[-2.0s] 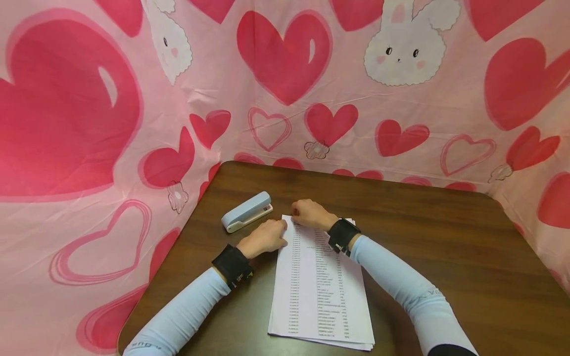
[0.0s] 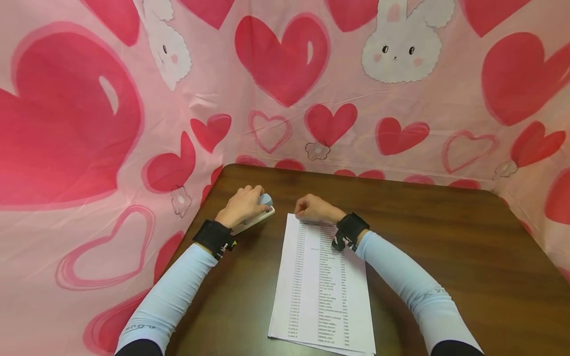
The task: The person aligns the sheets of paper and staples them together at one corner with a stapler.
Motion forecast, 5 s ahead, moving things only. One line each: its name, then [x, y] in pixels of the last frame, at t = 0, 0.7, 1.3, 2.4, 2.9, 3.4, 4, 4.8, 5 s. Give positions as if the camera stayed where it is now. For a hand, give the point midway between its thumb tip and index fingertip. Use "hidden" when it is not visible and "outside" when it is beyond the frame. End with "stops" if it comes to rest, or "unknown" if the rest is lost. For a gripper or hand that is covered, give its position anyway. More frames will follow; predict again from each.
stack of printed paper sheets: [323, 277] [322, 279] [324, 281] [325, 287] stops
light blue stapler: [252, 213] [253, 213] [263, 215] [272, 221] stops
left hand: [261, 203] [258, 206] [269, 211] [281, 221] [279, 209] [276, 216] [274, 221] stops

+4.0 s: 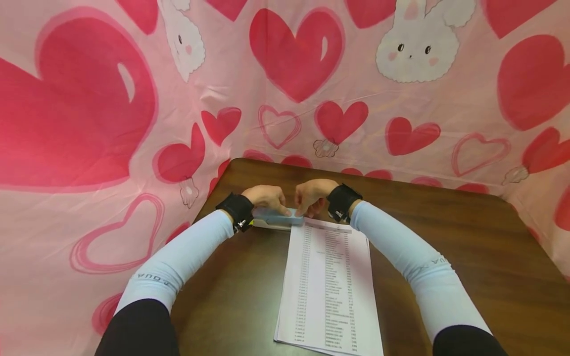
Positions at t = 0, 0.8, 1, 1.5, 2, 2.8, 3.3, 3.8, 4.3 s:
left hand: [282, 216] [282, 215] [282, 216] [281, 219] [283, 219] [282, 217] [277, 217] [263, 220] [256, 217]

